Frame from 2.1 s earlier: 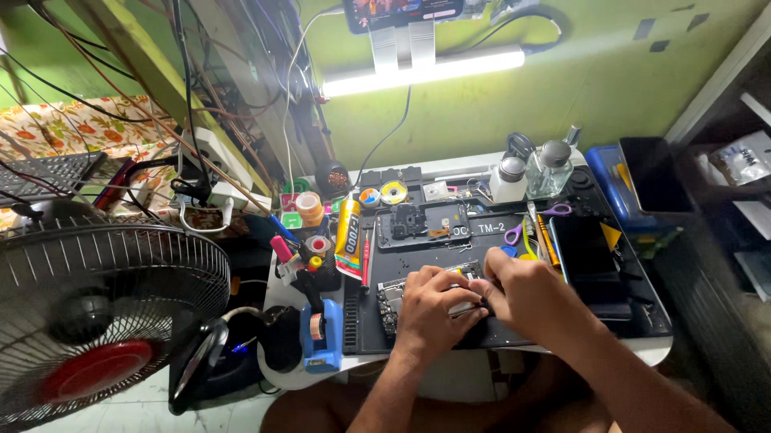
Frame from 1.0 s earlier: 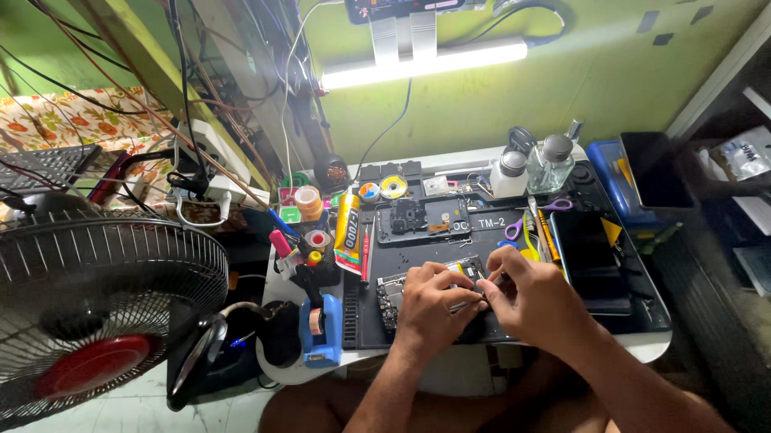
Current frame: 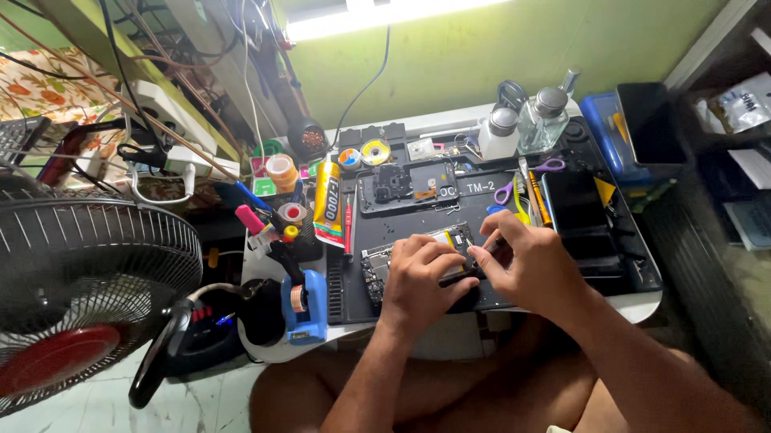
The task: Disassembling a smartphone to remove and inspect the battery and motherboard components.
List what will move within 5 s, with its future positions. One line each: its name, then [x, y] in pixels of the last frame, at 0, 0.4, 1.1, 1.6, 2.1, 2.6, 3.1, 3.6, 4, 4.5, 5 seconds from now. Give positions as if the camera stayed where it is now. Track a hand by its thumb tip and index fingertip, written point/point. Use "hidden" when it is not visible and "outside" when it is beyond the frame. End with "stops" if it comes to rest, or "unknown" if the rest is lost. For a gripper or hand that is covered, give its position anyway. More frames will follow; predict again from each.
opened smartphone with exposed battery: [417, 262] [416, 261] [423, 263] [428, 261] [425, 261] [422, 264] [423, 265] [430, 269] stops
black precision screwdriver: [490, 242] [495, 240] [488, 224] hidden hidden hidden [493, 245] [493, 245] [493, 245] hidden hidden
small black phone speaker cover: [463, 243] [463, 243] [463, 243] [470, 242] [466, 241] [465, 234] [465, 226] [477, 191] [476, 192] [479, 199] [479, 199]
left hand: [471, 282]/[464, 267] [471, 268]/[466, 270] [382, 240]/[386, 236] [454, 295]/[430, 244] [449, 299]/[435, 250] [448, 298]/[436, 251] [451, 296]/[435, 245] [459, 304]/[441, 252] [458, 305]/[442, 257] [458, 309]/[444, 253] [451, 309]/[433, 255]
right hand: [478, 251]/[485, 237] [476, 248]/[486, 235] [487, 245]/[483, 214] [469, 249]/[457, 227] [453, 252]/[454, 237] [452, 246]/[458, 235] [479, 214]/[476, 206] [476, 189]/[472, 180] [492, 195]/[487, 191] [495, 243]/[495, 232] [466, 309]/[463, 245]

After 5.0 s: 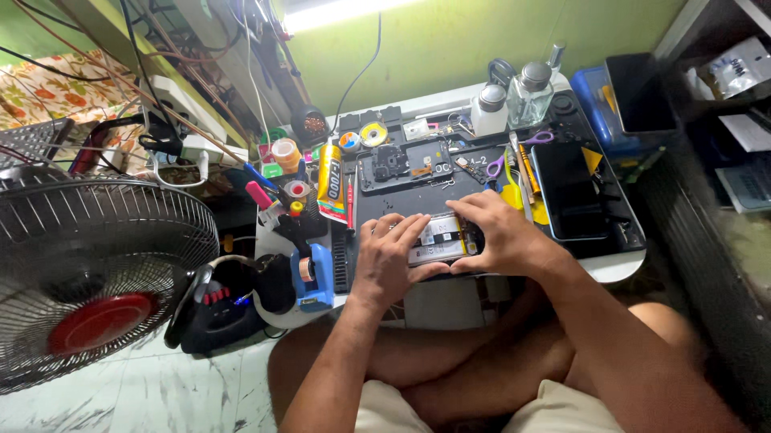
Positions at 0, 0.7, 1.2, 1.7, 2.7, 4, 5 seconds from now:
opened smartphone with exposed battery: [428, 241] [430, 198] [438, 238] [440, 241] [442, 243] [418, 225] [416, 223]
left hand: [447, 273]/[429, 224] [403, 220]/[390, 186] [428, 237]/[431, 224] [431, 235]/[434, 231] [440, 239]/[440, 237] [443, 243]/[410, 213] [433, 236]/[405, 215]
right hand: [461, 273]/[458, 215] [429, 249]/[458, 200] [437, 213]/[448, 199] [453, 208]/[449, 203] [441, 226]/[441, 214] [456, 238]/[455, 219] [459, 242]/[452, 213]

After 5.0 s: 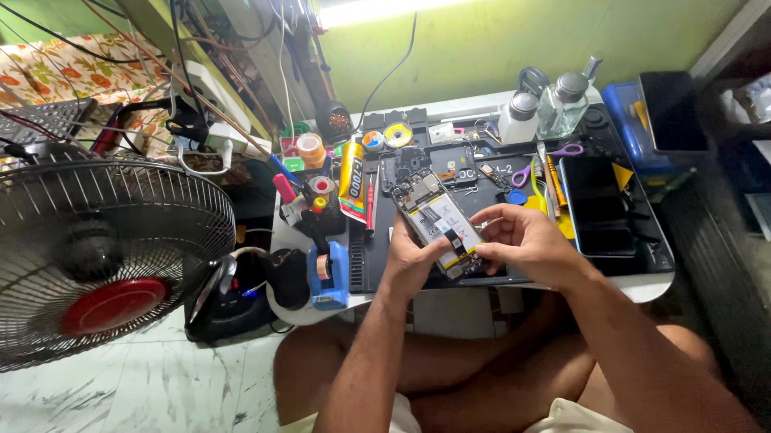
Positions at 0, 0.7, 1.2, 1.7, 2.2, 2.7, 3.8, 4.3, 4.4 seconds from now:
opened smartphone with exposed battery: [440, 226] [442, 226] [443, 226] [443, 226] [438, 219] [438, 229] [451, 245] stops
left hand: [457, 241]/[428, 217] [451, 237]/[428, 216] [452, 238]/[428, 218] [451, 238]/[427, 216] [447, 234]/[427, 213] [413, 243]/[390, 219] [477, 267]/[469, 234] [491, 279]/[471, 228] [491, 281]/[469, 231]
right hand: [483, 248]/[477, 219] [495, 247]/[482, 220] [492, 251]/[479, 219] [498, 242]/[480, 217] [478, 251]/[477, 224] [483, 268]/[479, 210] [539, 197]/[544, 189] [551, 222]/[556, 213] [543, 224]/[556, 212]

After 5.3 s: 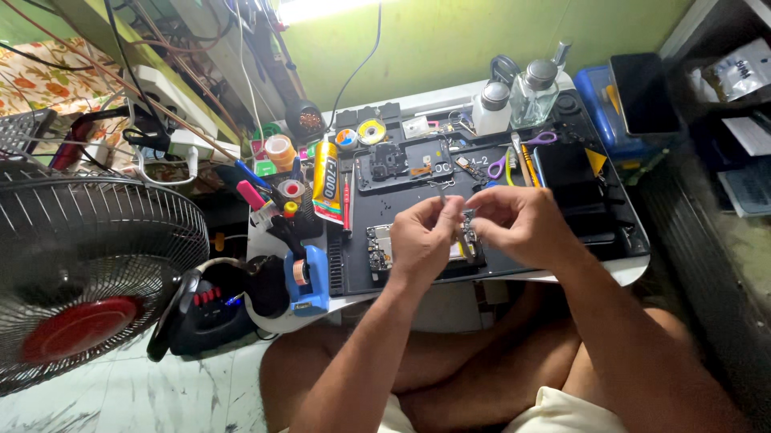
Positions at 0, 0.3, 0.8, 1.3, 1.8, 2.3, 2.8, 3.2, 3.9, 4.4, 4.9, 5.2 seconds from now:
black precision screwdriver: [487, 206] [486, 203] [490, 181] [486, 185] [487, 185] [486, 191] [478, 190] [480, 190] [479, 191] [486, 177] stops
metal tweezers: [464, 210] [429, 208] [418, 196] [422, 206] [426, 209] [426, 209] [422, 205] [422, 190] [440, 196] [445, 195] stops
left hand: [463, 201]/[463, 198] [433, 217]/[434, 212] [462, 243]/[431, 178] [467, 247]/[432, 195] [464, 246]/[435, 198] [466, 247]/[435, 199] [466, 247]/[431, 193] [447, 221]/[431, 198] [453, 226]/[447, 197] [462, 215]/[454, 192] [464, 225]/[452, 199] [465, 224]/[455, 198]
right hand: [474, 232]/[462, 203] [484, 219]/[488, 198] [472, 193]/[478, 182] [473, 202]/[475, 190] [474, 203]/[477, 189] [475, 204]/[473, 171] [467, 193]/[472, 187] [469, 196]/[473, 184] [469, 201]/[473, 184] [476, 181]/[485, 165] stops

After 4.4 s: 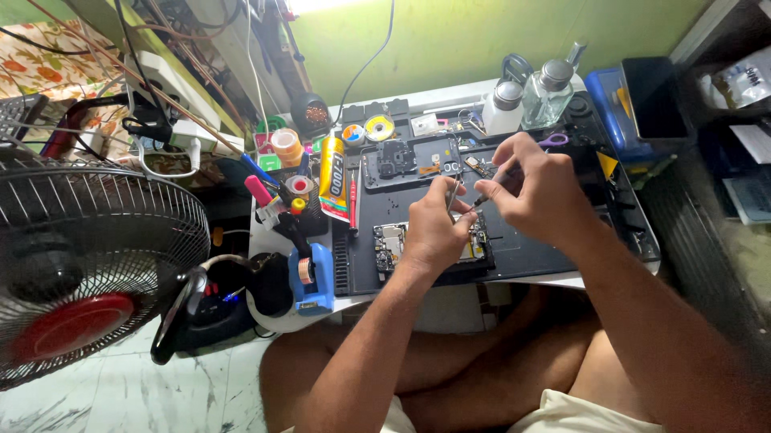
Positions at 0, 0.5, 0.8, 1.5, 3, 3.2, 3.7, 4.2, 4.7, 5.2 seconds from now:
black precision screwdriver: [498, 179] [497, 185] [501, 182] [495, 190] [483, 206] stops
metal tweezers: [453, 196] [455, 192] [458, 194] [381, 182] [492, 220] [493, 224] [500, 218] [501, 225] [493, 226] [494, 226]
left hand: [470, 217]/[462, 194] [472, 227]/[460, 200] [473, 226]/[464, 199] [379, 208]/[386, 198] [479, 252]/[466, 229] [484, 253]/[467, 227] [491, 252]/[469, 228] [486, 250]/[476, 229] [468, 252]/[469, 237] [468, 252]/[469, 240]
right hand: [488, 184]/[498, 167] [486, 192]/[494, 170] [487, 187]/[498, 167] [497, 226]/[500, 199] [484, 240]/[480, 228] [484, 250]/[471, 229] [491, 247]/[476, 231] [486, 248]/[481, 217] [481, 250]/[478, 215] [483, 241]/[485, 237]

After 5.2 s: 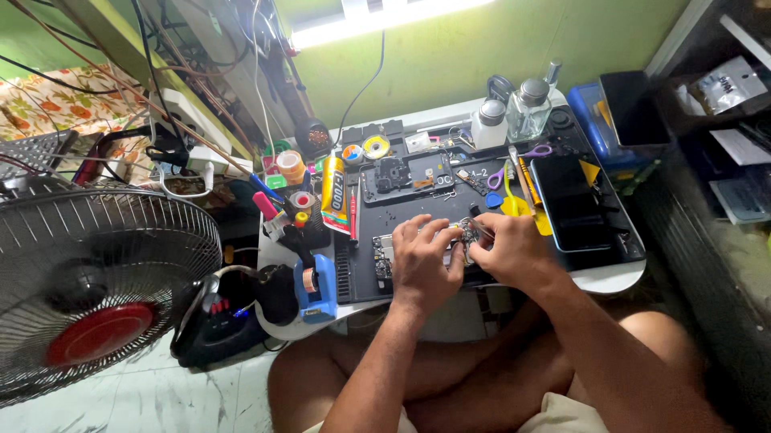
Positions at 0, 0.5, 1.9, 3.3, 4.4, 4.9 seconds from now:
metal tweezers: [484, 232] [482, 228] [493, 214] [485, 224] [470, 241] [480, 241]
small phone circuit board: [471, 235] [470, 231] [471, 225] [456, 223] [440, 236] [443, 238]
left hand: [460, 256]/[461, 245] [457, 257]/[460, 246] [455, 237]/[458, 221] [451, 235]/[437, 220] [433, 244]/[434, 230] [435, 245]/[437, 231]
right hand: [475, 246]/[477, 243] [476, 245]/[475, 236] [479, 231]/[480, 220] [468, 231]/[464, 232] [464, 237]/[459, 234] [468, 236]/[459, 239]

